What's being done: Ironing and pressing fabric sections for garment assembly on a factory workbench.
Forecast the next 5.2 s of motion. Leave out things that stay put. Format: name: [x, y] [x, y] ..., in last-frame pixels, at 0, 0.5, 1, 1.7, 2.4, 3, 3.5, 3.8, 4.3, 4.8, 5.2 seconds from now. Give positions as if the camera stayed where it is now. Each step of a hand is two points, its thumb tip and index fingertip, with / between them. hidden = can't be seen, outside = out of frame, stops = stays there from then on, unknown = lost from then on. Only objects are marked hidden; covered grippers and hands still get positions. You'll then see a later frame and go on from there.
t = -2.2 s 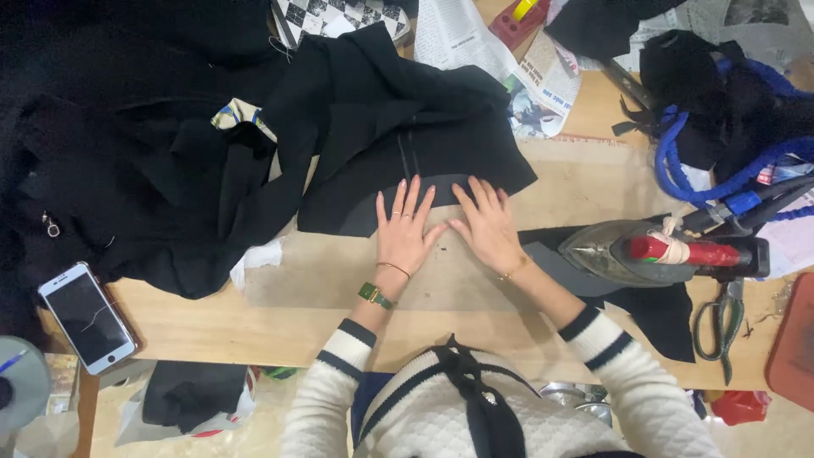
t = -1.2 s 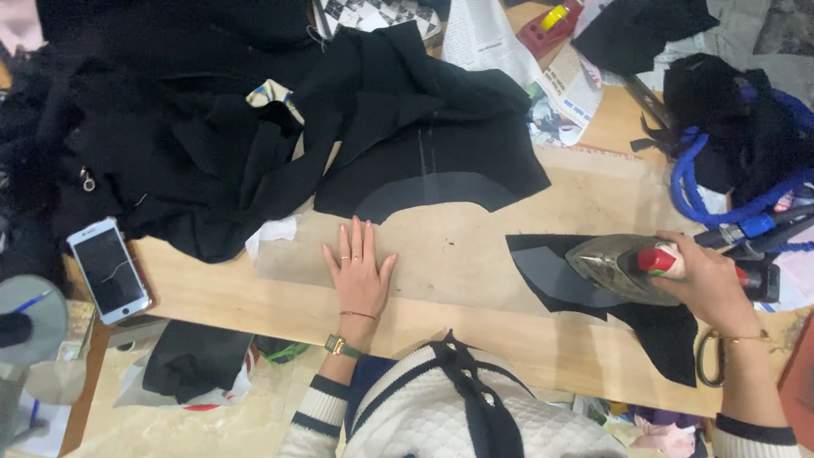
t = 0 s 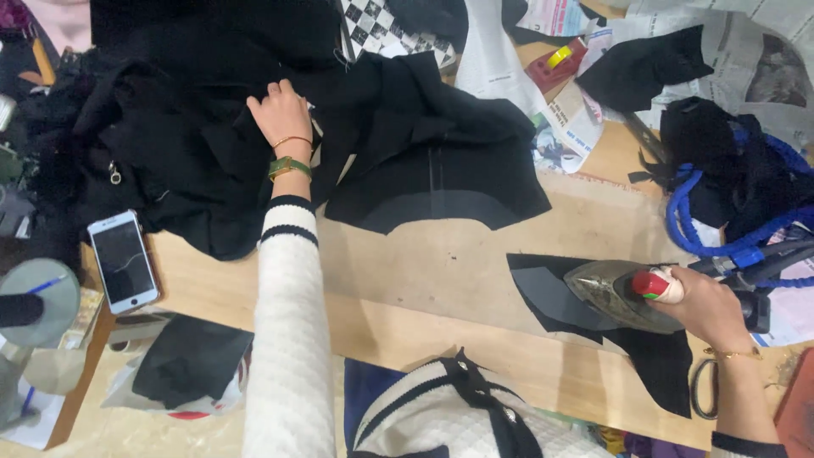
blue floral cloth: [309, 114] [287, 78] [340, 169] [420, 305] [405, 307] [447, 323] [537, 400] [480, 301] [468, 266] [472, 274] [477, 270]
left hand: [295, 98]/[289, 93] [238, 37]/[241, 41] unknown
right hand: [651, 303]/[667, 292] [652, 299]/[667, 289] [646, 305]/[662, 269] [479, 294]/[471, 272] [468, 266]/[465, 257] [593, 371]/[592, 377] unknown

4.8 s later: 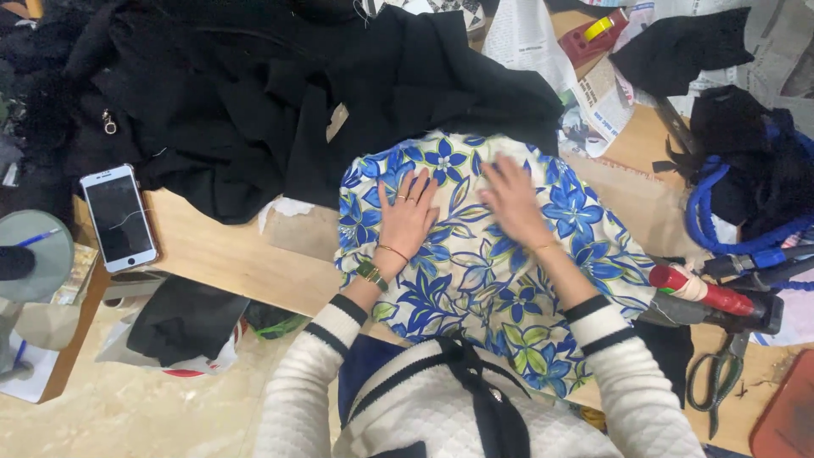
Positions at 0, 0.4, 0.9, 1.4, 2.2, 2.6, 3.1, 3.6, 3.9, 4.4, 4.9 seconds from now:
steam iron with red handle: [687, 293] [687, 293] [692, 283] [647, 290] [442, 156] [440, 154] [461, 163] [435, 161] [403, 171] stops
blue floral cloth: [483, 254] [488, 250] [477, 248] [477, 248] [475, 256] [473, 253] [483, 262] [471, 259] stops
left hand: [437, 204]/[435, 180] [476, 213]/[477, 188] [486, 227]/[476, 190] [441, 232]/[418, 201] [374, 200]/[365, 178] [366, 173]/[363, 165] [434, 240]/[434, 241] [361, 195]/[361, 191] [349, 195]/[350, 188] [356, 210]/[354, 202] [338, 214]/[335, 207]
right hand: [480, 192]/[481, 162] [628, 294]/[663, 231] [677, 301]/[674, 281] [678, 310]/[676, 289] [459, 175]/[466, 159] [459, 179]/[466, 163] [473, 183]/[487, 170] [445, 179]/[450, 164] [420, 188]/[419, 172] [419, 187]/[420, 171] [422, 180]/[427, 168]

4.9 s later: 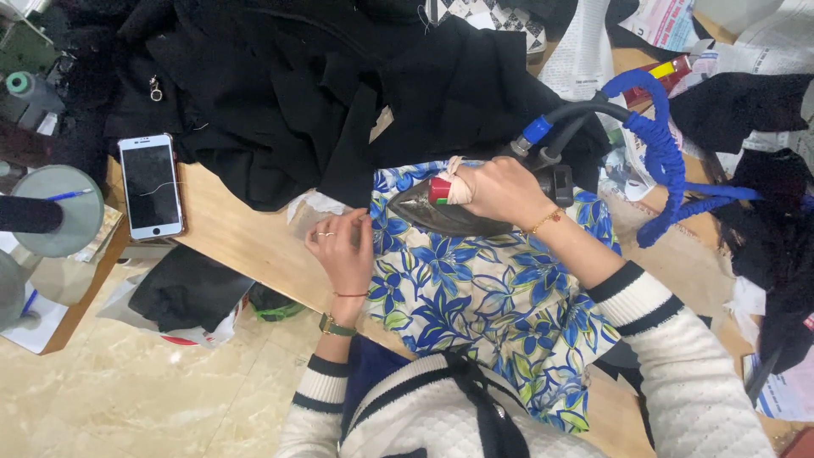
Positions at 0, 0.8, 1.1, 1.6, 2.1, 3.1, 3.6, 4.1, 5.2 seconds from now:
steam iron with red handle: [466, 200] [504, 196] [507, 196] [508, 196] [515, 193] [552, 221] [554, 211] [558, 206] [565, 236]
left hand: [368, 219]/[366, 212] [442, 236]/[423, 206] [442, 237]/[423, 206] [442, 238]/[424, 207] [441, 239]/[423, 208] [463, 248]/[450, 215] [463, 246]/[449, 215] [423, 191]/[416, 156] [484, 297]/[491, 291]
right hand: [458, 199]/[464, 188] [497, 193]/[510, 184] [500, 191]/[514, 184] [499, 191]/[513, 180] [508, 187]/[520, 179] [546, 211]/[563, 208] [550, 196]/[567, 191] [556, 195]/[572, 183] [550, 229]/[563, 224]

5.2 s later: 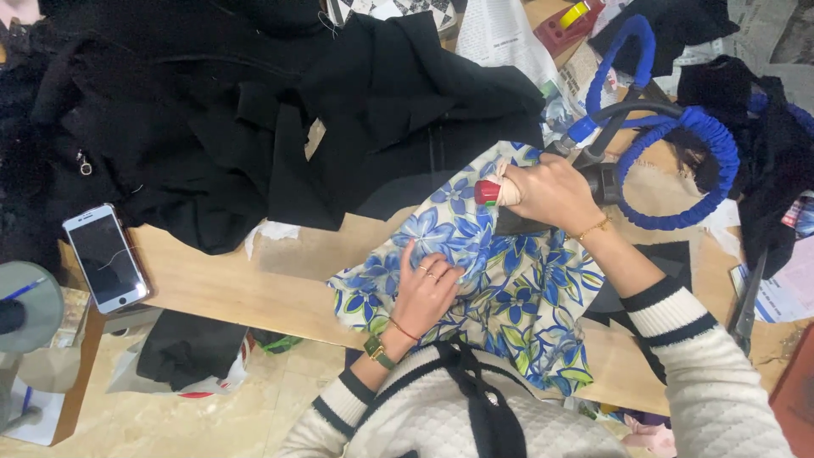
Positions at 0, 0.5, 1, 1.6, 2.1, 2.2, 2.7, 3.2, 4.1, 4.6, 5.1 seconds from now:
steam iron with red handle: [519, 201] [510, 191] [457, 174] stops
left hand: [456, 281]/[460, 273] [417, 242]/[419, 236] [381, 222]/[380, 216] [383, 240]/[360, 216] [377, 235]/[363, 223] [378, 234]/[366, 223] [375, 234]/[370, 226] [376, 235]/[369, 226] [369, 235]/[365, 228] [372, 234]/[364, 225] [368, 48]/[368, 45]
right hand: [503, 198]/[514, 190] [491, 181]/[500, 168] [443, 172]/[445, 155] [438, 175]/[437, 158] [438, 173]/[436, 157] [437, 173]/[436, 157] [436, 175]/[437, 156] [436, 172]/[436, 154] [436, 174]/[436, 155] [436, 173]/[436, 155] [433, 166]/[431, 151]

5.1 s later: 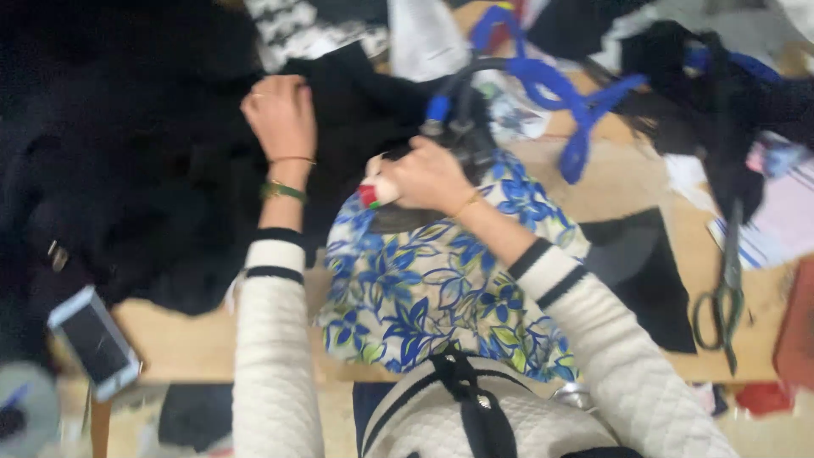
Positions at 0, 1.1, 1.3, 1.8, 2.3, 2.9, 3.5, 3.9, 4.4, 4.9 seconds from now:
steam iron with red handle: [410, 193] [407, 191] [409, 192] [420, 189] [428, 186] [428, 185] [426, 192] [429, 208] [467, 197] [451, 203]
blue floral cloth: [443, 277] [443, 277] [443, 277] [443, 277] [443, 277] [443, 277] [443, 277] [453, 278] [456, 285] [441, 295]
white tailor's chalk: hidden [316, 30] [299, 58] [138, 399] outside outside outside hidden hidden hidden
left hand: [306, 90]/[304, 87] [316, 35]/[307, 33] [286, 53]/[283, 53] [145, 392]/[133, 390] outside outside [366, 274]/[337, 259] [357, 243]/[352, 241] [428, 273]/[428, 264] [373, 259]/[372, 254]
right hand: [390, 189]/[385, 175] [393, 187]/[389, 181] [390, 189]/[376, 176] [391, 184]/[385, 163] [399, 184]/[408, 158] [398, 185]/[412, 160] [401, 185]/[402, 165] [418, 206]/[420, 186] [449, 196]/[460, 181] [434, 197]/[440, 186]

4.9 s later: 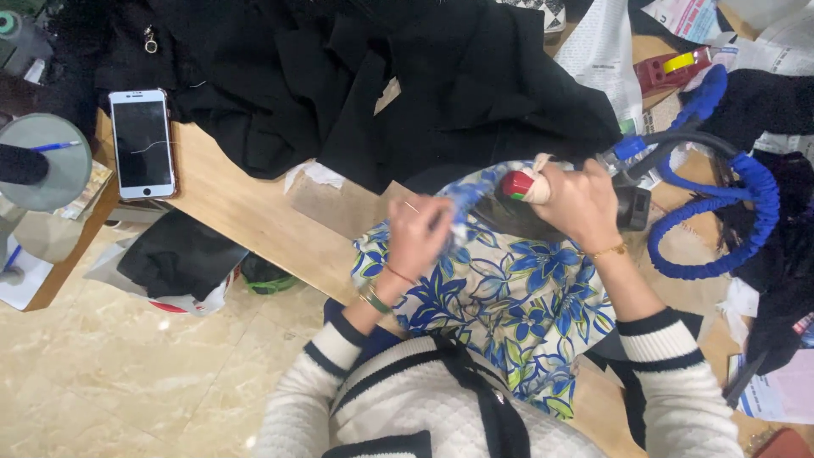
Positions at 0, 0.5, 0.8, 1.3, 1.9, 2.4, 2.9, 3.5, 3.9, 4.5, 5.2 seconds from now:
steam iron with red handle: [544, 204] [469, 185] [472, 184] [556, 207] [558, 228] [567, 213] [568, 218] stops
blue floral cloth: [491, 280] [486, 262] [492, 266] [496, 260] stops
left hand: [451, 213]/[454, 208] [400, 151]/[402, 148] [412, 181]/[411, 171] [454, 220]/[450, 191] [478, 225]/[475, 188] [474, 224]/[472, 188] [473, 225]/[471, 188] [475, 230]/[473, 193] [471, 228]/[470, 191] [472, 227]/[471, 189] [424, 174]/[423, 138]
right hand: [532, 189]/[545, 183] [459, 178]/[465, 161] [466, 179]/[473, 164] [551, 201]/[566, 193] [556, 217]/[566, 213] [569, 194]/[586, 190] [570, 199]/[589, 195] [558, 204]/[577, 202] stops

